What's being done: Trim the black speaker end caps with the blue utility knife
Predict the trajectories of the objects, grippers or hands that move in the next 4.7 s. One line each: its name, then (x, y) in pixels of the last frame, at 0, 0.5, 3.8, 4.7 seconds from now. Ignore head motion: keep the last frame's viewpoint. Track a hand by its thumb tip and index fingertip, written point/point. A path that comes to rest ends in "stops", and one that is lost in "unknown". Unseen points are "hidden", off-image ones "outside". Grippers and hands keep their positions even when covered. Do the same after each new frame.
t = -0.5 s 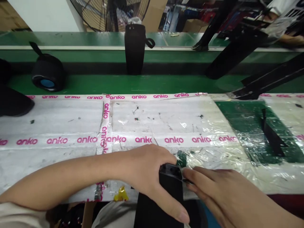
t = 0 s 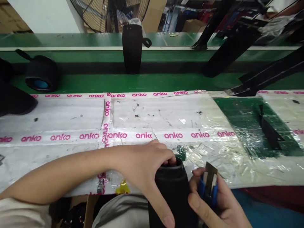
blue utility knife: (197, 181) (209, 188) (181, 188) (196, 210)
left hand: outside/(167, 174) outside/(170, 170) (171, 216)/(172, 179) (172, 217)/(165, 175)

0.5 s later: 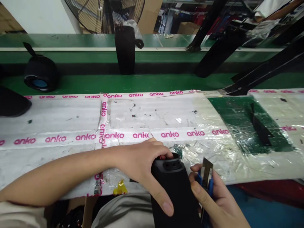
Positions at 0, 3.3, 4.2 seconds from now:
black cylindrical speaker: (174, 195) (167, 190) (165, 194)
blue utility knife: (205, 185) (178, 186) (193, 207)
left hand: (163, 226)/(168, 169) (168, 213)/(169, 177) (169, 215)/(162, 173)
right hand: (191, 175)/(191, 166) (173, 185)/(170, 165) (179, 198)/(178, 174)

